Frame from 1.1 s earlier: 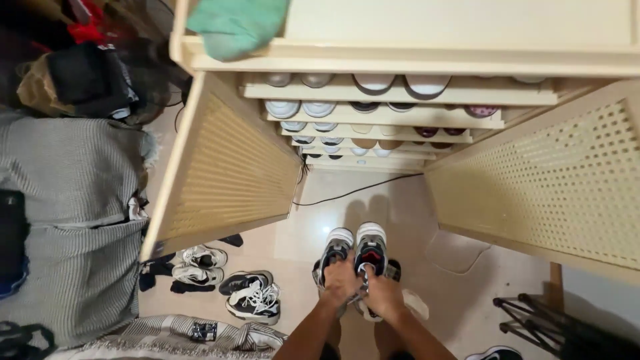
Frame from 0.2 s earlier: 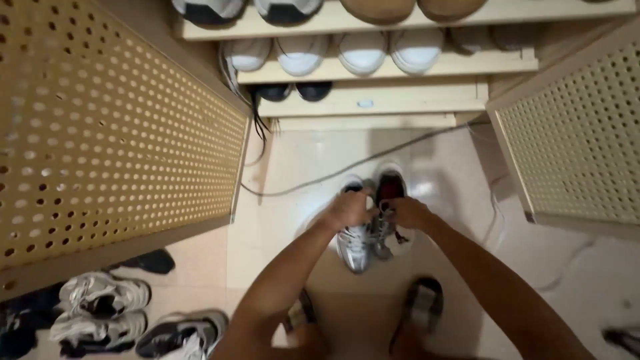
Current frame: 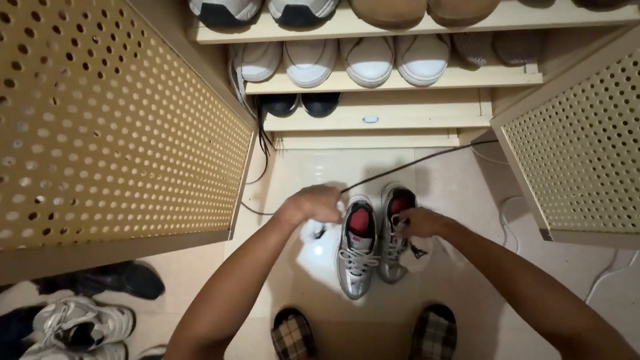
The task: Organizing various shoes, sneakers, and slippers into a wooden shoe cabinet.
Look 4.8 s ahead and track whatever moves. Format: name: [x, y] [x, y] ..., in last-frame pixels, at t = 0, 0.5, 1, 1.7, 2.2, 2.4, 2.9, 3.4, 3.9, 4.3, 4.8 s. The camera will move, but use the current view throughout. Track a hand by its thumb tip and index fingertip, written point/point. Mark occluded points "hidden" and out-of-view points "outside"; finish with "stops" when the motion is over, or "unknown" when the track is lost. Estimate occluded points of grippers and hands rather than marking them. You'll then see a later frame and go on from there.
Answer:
silver sneaker with red insole: [357, 247] [357, 247] [359, 258] [388, 174] [385, 142] [382, 141] [380, 137] [383, 125] [380, 116] [379, 108] [377, 105]
silver sneaker with red insole: [396, 232] [395, 239] [399, 247] [439, 176] [430, 146] [425, 140] [422, 135] [427, 128] [425, 119] [423, 117] [422, 106]
white sock with dark trim: [316, 236] [321, 248] stops
white sock with dark trim: [417, 254] [420, 252] [419, 271] [461, 218] [453, 168] [438, 160] [454, 155] [471, 150] [487, 145] [427, 169] [428, 146]
left hand: [343, 222]/[345, 212] [334, 253]/[330, 231] [361, 269]/[359, 244] [389, 186]/[388, 155] [393, 113]/[376, 98] [391, 111]/[380, 100] [397, 147]/[379, 96] [398, 110]/[383, 88] [387, 156]/[391, 109] [390, 133]/[394, 91] [388, 125]/[389, 93]
right hand: [396, 236]/[399, 217] [397, 241]/[396, 226] [395, 253]/[397, 235] [434, 167]/[441, 148] [432, 121]/[433, 103] [424, 109]/[439, 96] [405, 162]/[432, 104] [426, 180]/[432, 104] [412, 159]/[438, 124] [409, 153]/[444, 108] [415, 122]/[445, 93]

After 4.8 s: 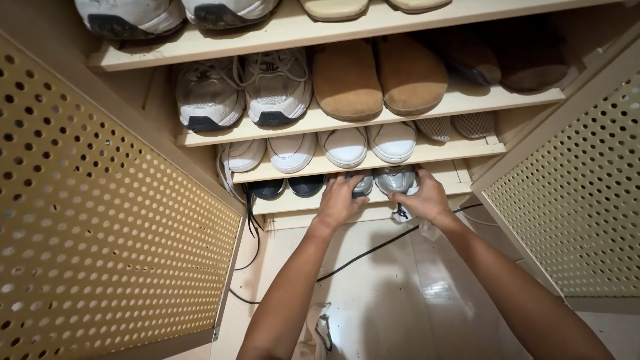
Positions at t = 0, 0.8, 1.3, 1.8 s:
white sock with dark trim: [319, 333] [319, 333] [319, 333] [316, 356]
white sock with dark trim: [408, 217] [399, 214] [377, 235] [394, 269]
left hand: [366, 202]/[362, 172] [358, 198]/[358, 179] [364, 248]/[365, 236] [332, 348]/[331, 342]
right hand: [391, 196]/[413, 167] [386, 199]/[408, 179] [380, 237]/[366, 207] [380, 274]/[376, 264]

